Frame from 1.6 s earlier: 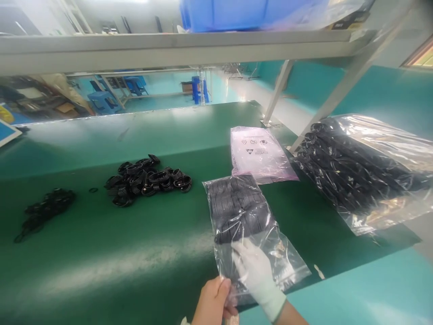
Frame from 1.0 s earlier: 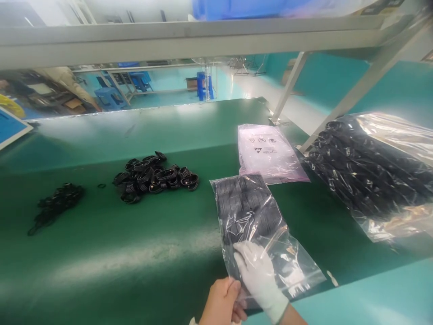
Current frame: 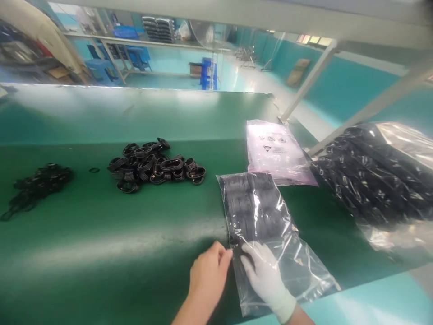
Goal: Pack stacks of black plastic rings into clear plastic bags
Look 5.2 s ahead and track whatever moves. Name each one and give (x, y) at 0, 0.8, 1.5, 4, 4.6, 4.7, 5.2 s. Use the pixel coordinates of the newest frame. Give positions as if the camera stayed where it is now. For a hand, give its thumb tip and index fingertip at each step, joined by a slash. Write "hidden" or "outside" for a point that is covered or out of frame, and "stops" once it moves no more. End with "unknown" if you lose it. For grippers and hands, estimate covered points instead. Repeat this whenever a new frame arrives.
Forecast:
clear plastic bag partly filled with black rings: (268, 239) (272, 237) (273, 239) (249, 238) stops
stack of black plastic rings: hidden hidden hidden hidden (191, 176) (188, 193) (125, 245)
left hand: (230, 251)/(227, 264) (232, 221)/(227, 220) (237, 223)/(227, 221) (153, 252)/(154, 258) (162, 182)/(165, 173) (151, 201)/(154, 192) (117, 239)/(137, 225)
right hand: (247, 257)/(243, 249) (246, 257)/(240, 237) (243, 256)/(237, 235) (215, 250)/(212, 250) (198, 185)/(194, 173) (189, 199)/(189, 190) (120, 250)/(127, 246)

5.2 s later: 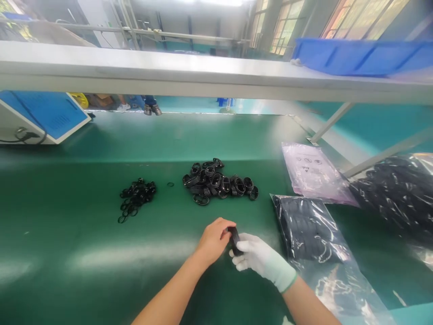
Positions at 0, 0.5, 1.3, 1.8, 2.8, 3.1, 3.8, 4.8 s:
stack of black plastic rings: (235, 241) (234, 248) (234, 238) (234, 239) (230, 238) (231, 238) (231, 238) (227, 239)
left hand: (226, 236)/(237, 226) (211, 236)/(219, 227) (232, 254)/(232, 229) (229, 246)/(228, 226) (227, 256)/(226, 226) (228, 259)/(226, 227) (210, 220)/(209, 215) (218, 256)/(222, 228)
right hand: (239, 243)/(234, 242) (235, 244)/(232, 241) (238, 238)/(235, 229) (235, 238)/(234, 229) (234, 237)/(235, 228) (232, 238)/(233, 230) (230, 240)/(232, 233) (230, 240)/(232, 235)

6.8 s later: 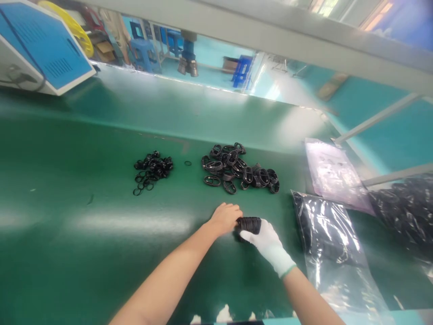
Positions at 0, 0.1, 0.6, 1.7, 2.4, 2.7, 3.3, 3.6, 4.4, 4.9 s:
clear plastic bag partly filled with black rings: (334, 255) (334, 255) (334, 255) (334, 255) (334, 255) (334, 255) (334, 255) (334, 255) (334, 255) (331, 246)
stack of black plastic rings: (248, 227) (248, 226) (246, 226) (244, 227) (245, 227) (243, 226) (241, 220) (271, 246) (352, 302) (343, 275)
left hand: (236, 223)/(242, 221) (236, 223)/(241, 221) (231, 197)/(234, 198) (237, 228)/(234, 224) (238, 244)/(238, 215) (236, 241)/(237, 214) (229, 231)/(235, 211) (261, 260)/(268, 231) (362, 289)/(354, 286) (355, 318)/(371, 310)
right hand: (244, 232)/(252, 223) (244, 232)/(252, 223) (243, 230)/(254, 220) (240, 231)/(256, 217) (249, 229)/(254, 218) (240, 228)/(261, 217) (234, 223)/(259, 213) (264, 252)/(285, 233) (344, 316)/(350, 278) (345, 272)/(374, 265)

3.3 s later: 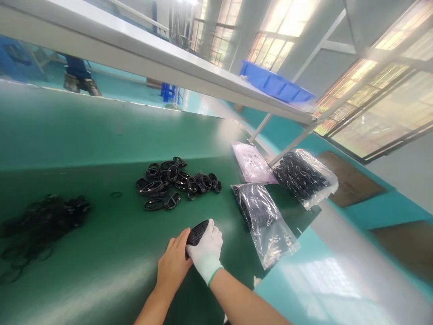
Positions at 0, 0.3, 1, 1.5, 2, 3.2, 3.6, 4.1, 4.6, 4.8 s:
stack of black plastic rings: (197, 237) (224, 246) (278, 255) (273, 238) (269, 229) (277, 236) (275, 234) (276, 233) (276, 234) (274, 231)
left hand: (187, 255)/(189, 230) (219, 266)/(219, 234) (285, 241)/(282, 242) (288, 264)/(293, 251) unknown
right hand: (191, 244)/(212, 221) (221, 256)/(234, 228) (284, 268)/(280, 237) (277, 234)/(288, 220) (281, 238)/(288, 219) (301, 245)/(300, 232) (301, 248)/(300, 229) (301, 248)/(293, 228) (303, 246)/(293, 226) (302, 246)/(289, 227)

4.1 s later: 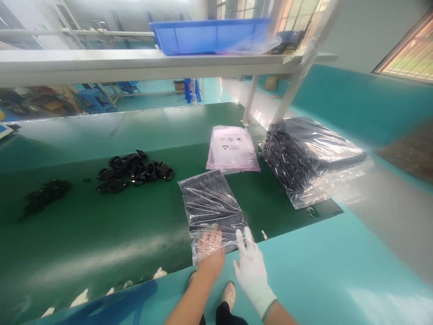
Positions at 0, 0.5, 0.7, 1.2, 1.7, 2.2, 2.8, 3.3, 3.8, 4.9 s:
stack of black plastic rings: hidden hidden hidden hidden hidden hidden hidden (161, 176) (145, 219) (136, 217)
left hand: (220, 247)/(222, 232) (222, 241)/(216, 226) (220, 242)/(216, 225) (219, 247)/(218, 230) (210, 276)/(210, 255) (134, 260)/(140, 254) (145, 181)/(144, 183) (111, 216)/(118, 215) (116, 216)/(120, 206) (114, 236)/(120, 213)
right hand: (243, 260)/(239, 233) (241, 259)/(236, 231) (241, 259)/(229, 231) (238, 252)/(219, 232) (235, 265)/(215, 244) (203, 272)/(199, 266) (132, 231)/(138, 222) (162, 171)/(166, 169) (145, 218)/(154, 210) (133, 219)/(139, 216)

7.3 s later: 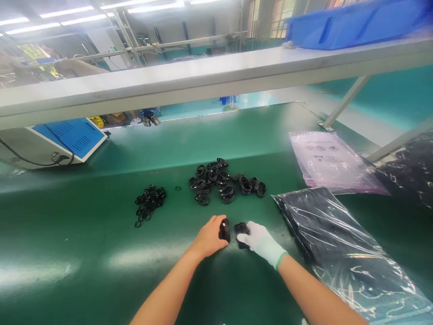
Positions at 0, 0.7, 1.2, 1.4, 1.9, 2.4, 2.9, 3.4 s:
stack of black plastic rings: (242, 235) (239, 237) (238, 235) (236, 238) (235, 237) (234, 236) (236, 236) (233, 240)
left hand: (226, 242)/(229, 217) (219, 222)/(213, 212) (220, 240)/(216, 215) (229, 257)/(226, 228) (231, 254)/(227, 226) (212, 215)/(220, 209) (212, 262)/(218, 234) (225, 262)/(223, 232)
right hand: (241, 236)/(245, 235) (236, 239)/(244, 236) (236, 239)/(244, 234) (237, 238)/(245, 233) (233, 241)/(243, 233) stops

